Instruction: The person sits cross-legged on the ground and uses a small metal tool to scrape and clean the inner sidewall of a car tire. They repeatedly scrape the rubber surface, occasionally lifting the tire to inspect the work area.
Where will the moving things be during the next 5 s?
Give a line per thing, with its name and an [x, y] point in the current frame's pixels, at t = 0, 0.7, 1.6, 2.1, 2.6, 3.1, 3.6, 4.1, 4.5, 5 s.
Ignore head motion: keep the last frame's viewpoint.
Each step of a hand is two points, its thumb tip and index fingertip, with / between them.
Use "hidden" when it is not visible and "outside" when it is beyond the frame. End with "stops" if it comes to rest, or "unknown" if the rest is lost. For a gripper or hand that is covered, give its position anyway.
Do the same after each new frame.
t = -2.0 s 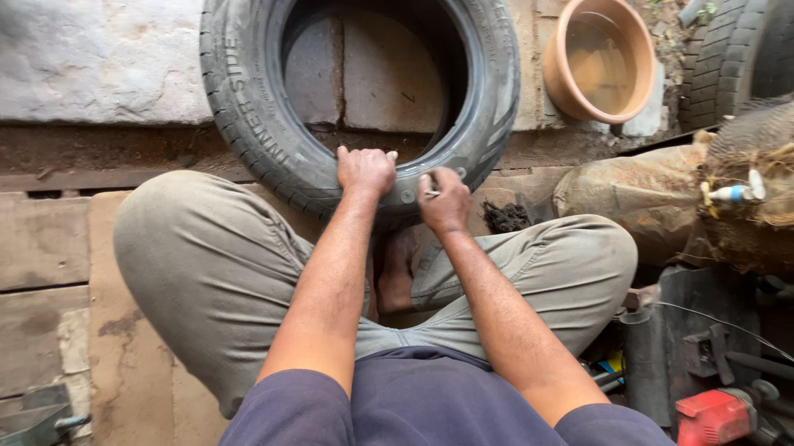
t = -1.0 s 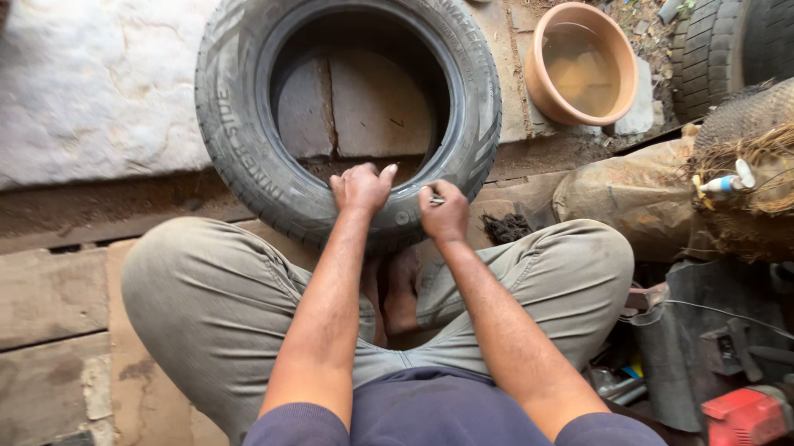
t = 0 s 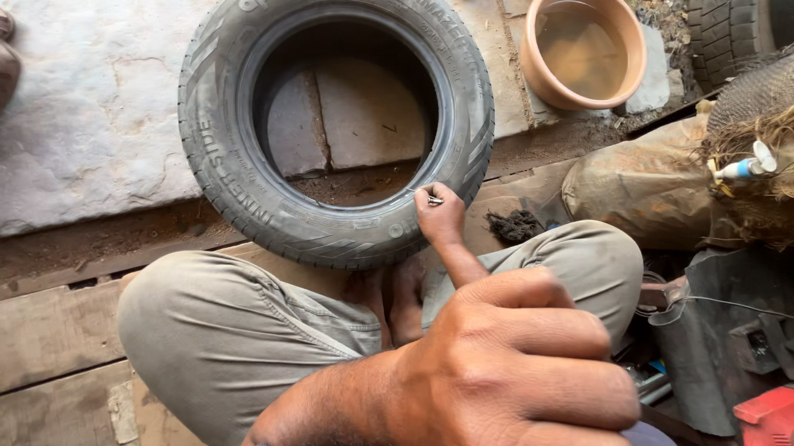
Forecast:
grey-black Apollo car tire: [337, 114] [352, 110] [342, 120] [343, 111] [348, 109] [350, 111] [348, 112] [347, 108] stops
small metal scraping knife: [434, 201] [445, 216] [456, 188] [405, 209] [399, 174] [441, 159] [440, 174] [431, 211] [421, 210] [431, 231]
left hand: outside/[603, 443] [400, 179]/[382, 177] [362, 156]/[359, 161] [288, 145]/[226, 137] [327, 187]/[247, 151] [323, 184]/[247, 149] [311, 182]/[247, 151] [312, 176]/[252, 153] [316, 175]/[254, 153] [319, 170]/[255, 148]
right hand: [422, 192]/[422, 194] [432, 203]/[437, 202] [452, 183]/[457, 181] [387, 202]/[392, 200] [393, 169]/[396, 171] [437, 152]/[437, 149] [436, 175]/[440, 170] [439, 214]/[438, 210] [431, 235]/[433, 239] [412, 263]/[426, 267]

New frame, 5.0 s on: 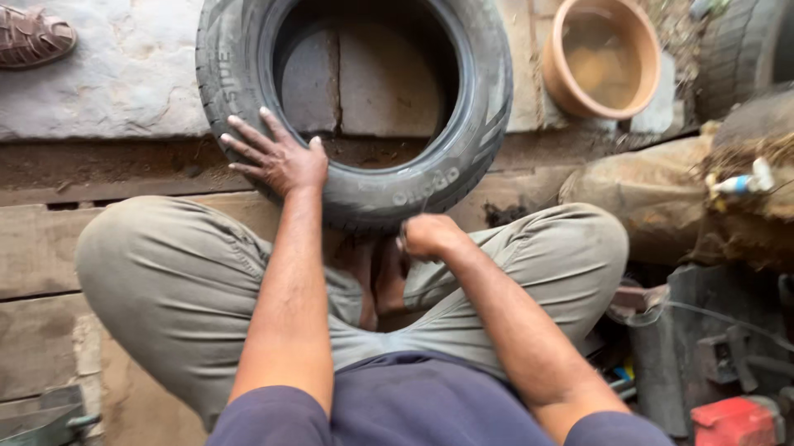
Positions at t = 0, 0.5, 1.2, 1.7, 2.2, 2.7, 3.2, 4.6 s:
grey-black Apollo car tire: [356, 77] [347, 77] [362, 84] [360, 79] [352, 80] [333, 76] [330, 62] [326, 73]
small metal scraping knife: [419, 211] [404, 196] [400, 187] [398, 180] [460, 120] [523, 116] [505, 79] [508, 112]
left hand: [317, 138]/[256, 106] [314, 140]/[249, 111] [323, 136]/[264, 103] [325, 142]/[266, 113] [391, 161]/[366, 140] [433, 145]/[422, 158] [434, 135]/[426, 156] [438, 81]/[434, 111]
right hand: [397, 239]/[411, 245] [394, 227]/[406, 230] [449, 154]/[442, 156] [393, 205]/[403, 209] [449, 142]/[465, 125] [460, 116]/[517, 115] [440, 109]/[508, 82] [500, 110]/[497, 123]

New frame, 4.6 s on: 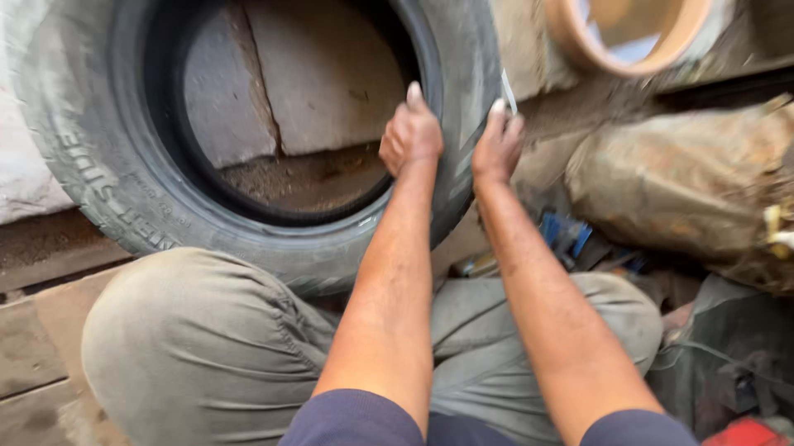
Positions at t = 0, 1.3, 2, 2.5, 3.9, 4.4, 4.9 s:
grey-black Apollo car tire: [263, 79] [244, 95] [271, 91] [241, 72] [279, 95] [270, 85] [280, 91]
small metal scraping knife: [509, 95] hidden hidden hidden [505, 107] [518, 104] [501, 59]
left hand: [413, 81]/[412, 108] [386, 111]/[386, 132] [393, 83]/[397, 111] [398, 100]/[396, 125] [432, 145]/[421, 158] [434, 142]/[420, 155] [432, 159]/[411, 166]
right hand: [498, 97]/[494, 106] [498, 110]/[489, 119] [491, 106]/[484, 121] [507, 106]/[494, 115] [430, 132]/[509, 94] [439, 135]/[508, 112] [418, 135]/[500, 69]

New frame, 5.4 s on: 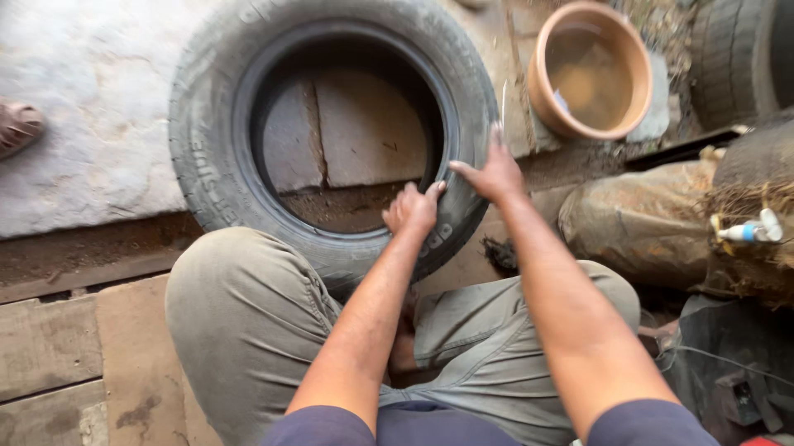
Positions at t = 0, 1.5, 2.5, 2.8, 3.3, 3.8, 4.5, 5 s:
grey-black Apollo car tire: [335, 134] [316, 140] [330, 135] [344, 137] [339, 154] [343, 161] [337, 149] [338, 142]
small metal scraping knife: [502, 111] [339, 194] hidden hidden hidden [395, 204] [394, 194] [397, 192]
left hand: [441, 183]/[413, 189] [168, 199]/[163, 205] [348, 210]/[332, 213] [384, 224]/[360, 222] [385, 232]/[357, 235] [387, 238]/[359, 237] [386, 229]/[358, 232] [388, 222]/[361, 227]
right hand: [451, 161]/[500, 123] [323, 211]/[348, 213] [374, 199]/[394, 207] [374, 195]/[396, 199] [398, 224]/[411, 205] [399, 235]/[414, 212] [397, 226]/[414, 206] [400, 223]/[413, 205]

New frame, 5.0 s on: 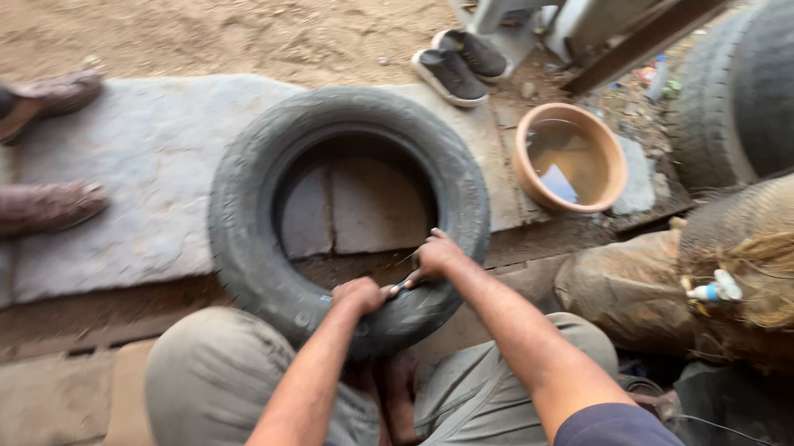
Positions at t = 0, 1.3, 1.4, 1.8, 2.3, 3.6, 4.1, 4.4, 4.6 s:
grey-black Apollo car tire: [350, 218] [341, 193] [343, 192] [343, 197] [352, 212] [347, 208] stops
small metal scraping knife: [404, 260] [402, 242] [404, 239] [408, 236] [466, 258] [454, 255] [442, 264] [448, 258] [453, 258]
left hand: [397, 289]/[372, 295] [393, 282]/[370, 288] [392, 280]/[367, 286] [396, 281]/[364, 279] [372, 260]/[358, 265] [410, 286]/[383, 282] stops
right hand: [409, 289]/[420, 271] [402, 279]/[415, 264] [402, 278]/[416, 263] [404, 277]/[411, 254] [468, 255]/[470, 233] [462, 252]/[465, 253] [451, 266]/[457, 261] [455, 260]/[461, 258] [452, 262]/[453, 257]

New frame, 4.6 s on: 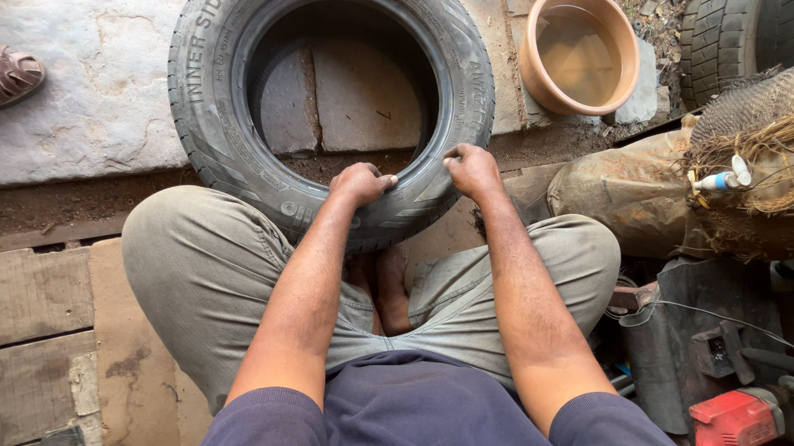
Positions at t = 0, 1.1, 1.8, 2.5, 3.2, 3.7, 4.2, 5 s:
grey-black Apollo car tire: [333, 89] [333, 92] [332, 92] [328, 107] [334, 107] [332, 104] [334, 95] [329, 96]
small metal scraping knife: [448, 159] [401, 174] [405, 141] [391, 155] [390, 156] [386, 153] [364, 118] [338, 123]
left hand: [395, 180]/[377, 180] [392, 182]/[375, 187] [384, 173]/[370, 186] [379, 177]/[368, 192] [376, 170]/[363, 188] [377, 168]/[362, 186] [372, 169]/[361, 185] [376, 170]/[370, 184]
right hand: [446, 162]/[448, 159] [415, 179]/[406, 177] [408, 164]/[403, 157] [381, 171]/[396, 179] [379, 174]/[394, 181] [380, 165]/[391, 173] [376, 121]/[381, 145] [358, 134]/[364, 155]

